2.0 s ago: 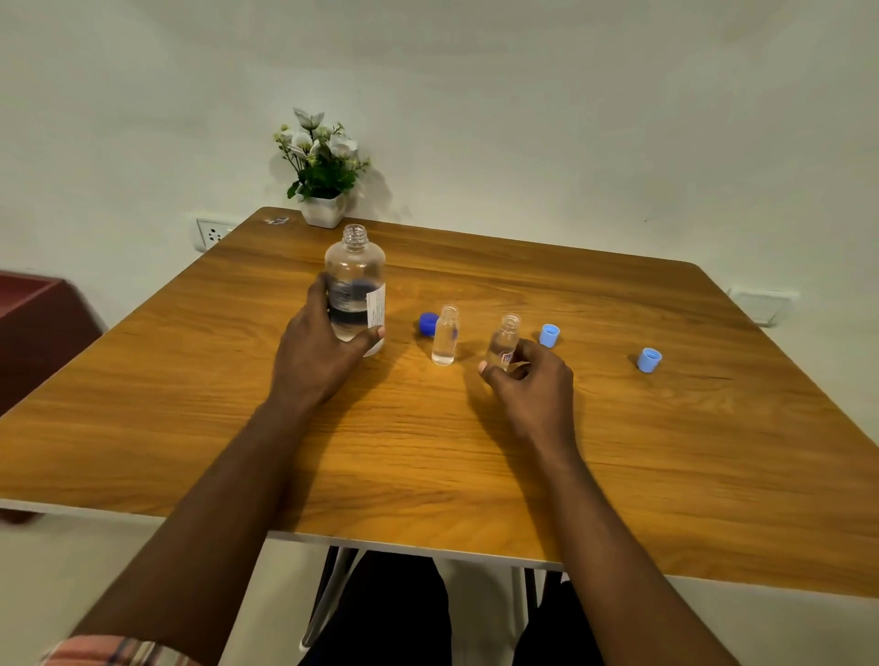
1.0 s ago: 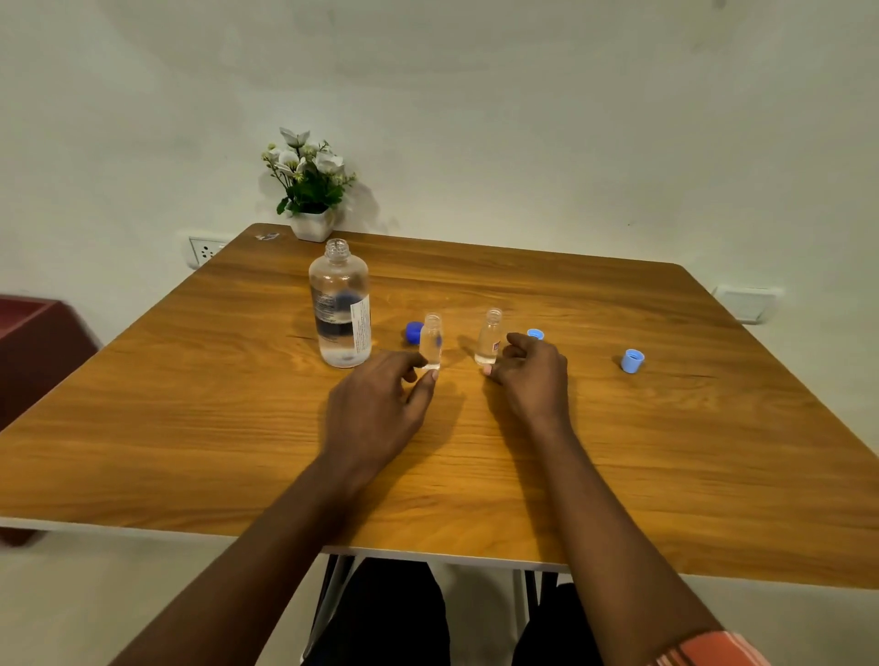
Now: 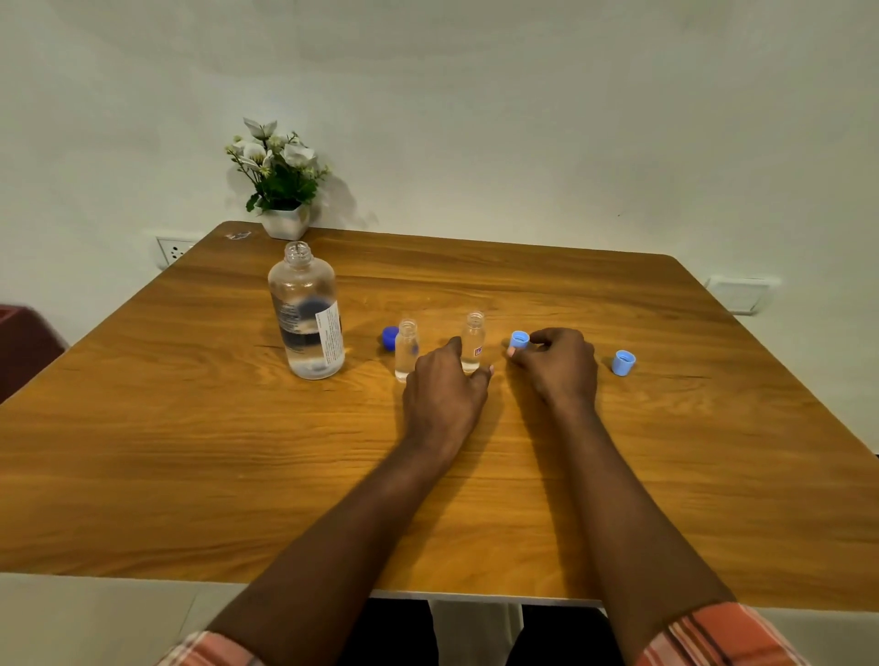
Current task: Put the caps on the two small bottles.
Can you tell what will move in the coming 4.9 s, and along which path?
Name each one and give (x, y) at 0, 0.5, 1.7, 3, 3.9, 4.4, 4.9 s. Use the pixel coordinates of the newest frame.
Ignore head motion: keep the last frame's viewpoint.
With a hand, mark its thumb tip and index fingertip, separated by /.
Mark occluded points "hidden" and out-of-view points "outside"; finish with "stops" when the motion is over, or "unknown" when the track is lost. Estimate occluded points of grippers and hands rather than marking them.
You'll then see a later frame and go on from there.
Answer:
small clear bottle with sticker: (472, 342) (477, 336) (499, 346) (502, 350) (500, 349) (494, 339) (518, 324)
small light blue cap: (519, 341) (525, 320) (521, 314) (520, 319) (518, 318) (499, 306) (527, 297)
left hand: (491, 358)/(473, 348) (486, 345)/(477, 337) (504, 358)/(500, 334) (509, 361)/(503, 337) (509, 359)/(503, 340) (503, 345)/(496, 335) (509, 352)/(481, 328)
right hand: (510, 342)/(533, 334) (518, 329)/(529, 322) (512, 307)/(518, 314) (530, 314)/(530, 291) (520, 318)/(523, 292) (490, 327)/(511, 293) (508, 322)/(522, 304)

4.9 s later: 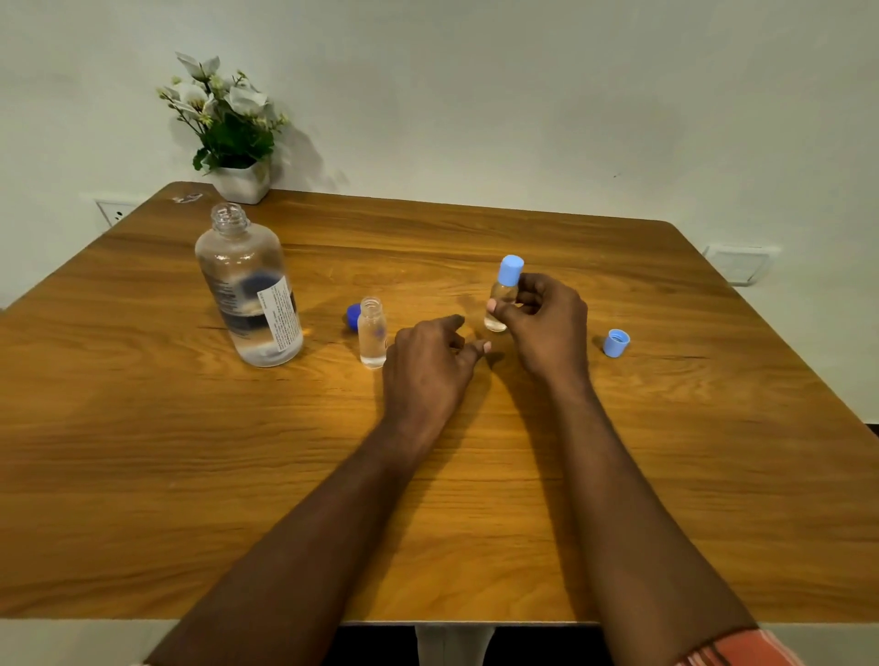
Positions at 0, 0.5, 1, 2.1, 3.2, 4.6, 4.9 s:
small clear bottle: (372, 332) (372, 332) (372, 332) (374, 330) (409, 346) (414, 353) (415, 354)
small light blue cap: (615, 343) (615, 343) (616, 345) (448, 305) (434, 304) (434, 315) (438, 315)
left hand: (490, 334)/(459, 305) (493, 344)/(473, 324) (471, 363)/(455, 349) (390, 346)/(365, 323) (427, 361)/(416, 345) (434, 367)/(421, 337) (432, 364)/(421, 338)
right hand: (491, 299)/(507, 278) (500, 309)/(527, 289) (610, 343)/(637, 349) (453, 308)/(457, 275) (425, 302)/(442, 298) (442, 303)/(444, 281) (453, 310)/(444, 279)

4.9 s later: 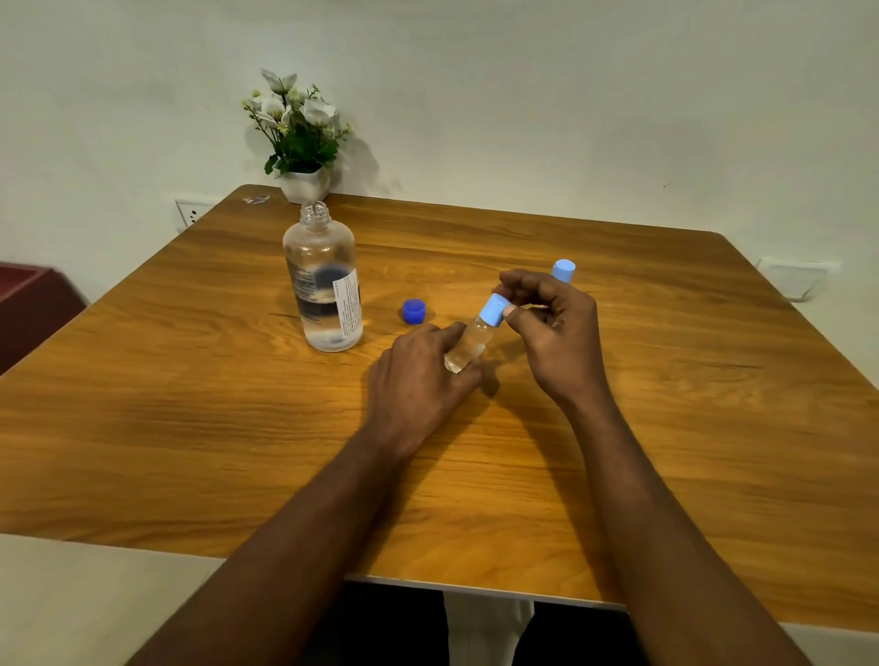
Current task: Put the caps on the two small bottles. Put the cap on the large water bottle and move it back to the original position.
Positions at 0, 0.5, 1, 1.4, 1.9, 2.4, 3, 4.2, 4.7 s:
small clear bottle: (470, 346) (469, 345) (473, 341) (485, 346) (606, 324) (618, 315) (612, 322) stops
dark blue bottle cap: (413, 312) (413, 312) (413, 312) (413, 312) (413, 312) (413, 312) (413, 312) (320, 193) (304, 205)
small light blue cap: (494, 309) (493, 310) (480, 302) (492, 308) (620, 294) (633, 286) stops
left hand: (485, 356)/(473, 333) (485, 355)/(476, 334) (486, 351)/(472, 342) (487, 356)/(470, 323) (500, 356)/(475, 336) (500, 356)/(477, 345) (408, 353)/(406, 349) (349, 323)/(305, 280) (349, 320)/(312, 284)
right hand: (507, 306)/(501, 277) (500, 306)/(497, 274) (473, 318)/(499, 276) (475, 348)/(484, 327) (600, 327)/(604, 317) (604, 326)/(634, 308) (450, 322)/(463, 304) (337, 210)/(314, 179) (320, 203)/(292, 183)

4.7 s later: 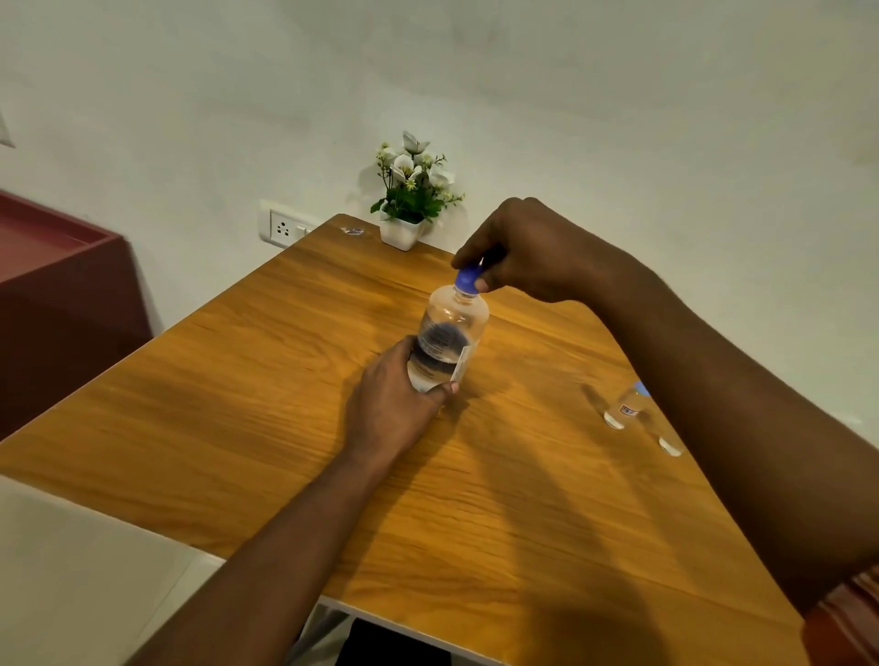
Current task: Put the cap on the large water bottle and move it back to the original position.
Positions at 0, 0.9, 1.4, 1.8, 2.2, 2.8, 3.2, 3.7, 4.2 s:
large clear water bottle: (448, 336) (447, 338) (447, 339) (447, 337) (447, 339) (447, 340) (464, 340) (475, 297) (465, 237)
dark blue bottle cap: (468, 280) (467, 281) (472, 288) (469, 281) (470, 280) (471, 278) (491, 280) (497, 243) (480, 194)
left hand: (460, 382)/(428, 338) (459, 382)/(429, 339) (460, 382)/(430, 339) (460, 381)/(430, 338) (458, 382)/(431, 340) (440, 389)/(431, 355) (431, 379)/(413, 337) (434, 319)/(424, 298) (439, 259)/(430, 252)
right hand: (477, 280)/(453, 255) (478, 282)/(451, 264) (436, 284)/(484, 284) (478, 283)/(450, 261) (450, 280)/(461, 270) (436, 355)/(494, 314) (425, 370)/(468, 335) (441, 316)/(484, 293) (438, 253)/(470, 240)

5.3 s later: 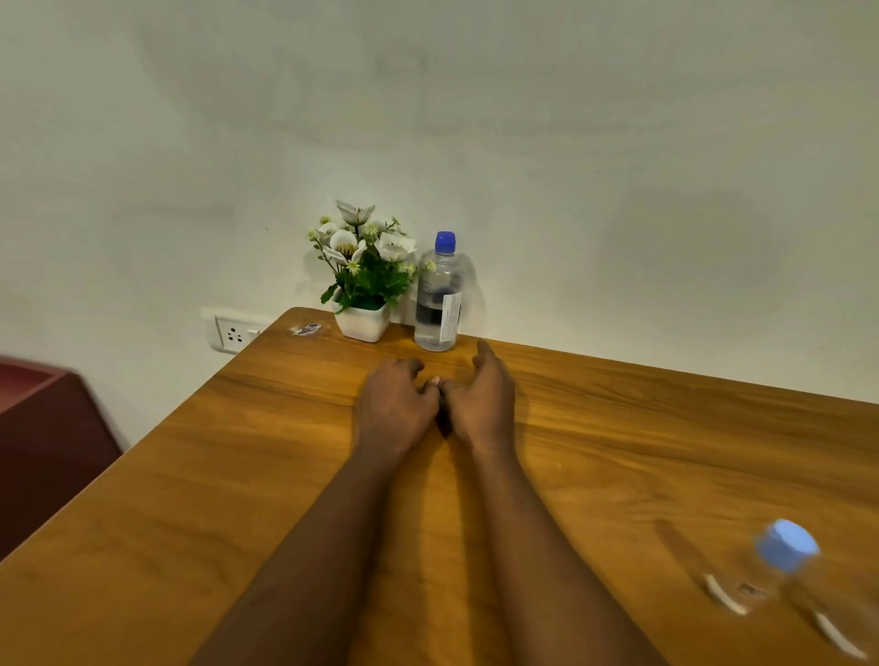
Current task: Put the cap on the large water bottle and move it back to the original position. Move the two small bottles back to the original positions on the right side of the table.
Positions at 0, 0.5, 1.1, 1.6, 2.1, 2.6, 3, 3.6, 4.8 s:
small clear bottle: (852, 625) (852, 625) (852, 625) outside outside outside (871, 392) outside outside
left hand: (435, 374)/(420, 357) (517, 537)/(505, 502) outside outside outside outside/(854, 438) (857, 407)/(828, 399) outside/(869, 436) (777, 665)/(734, 584)
right hand: (439, 375)/(484, 337) (519, 518)/(531, 475) outside (858, 642)/(869, 610) outside outside (848, 403)/(857, 398) (876, 438)/(874, 436) (743, 610)/(734, 584)

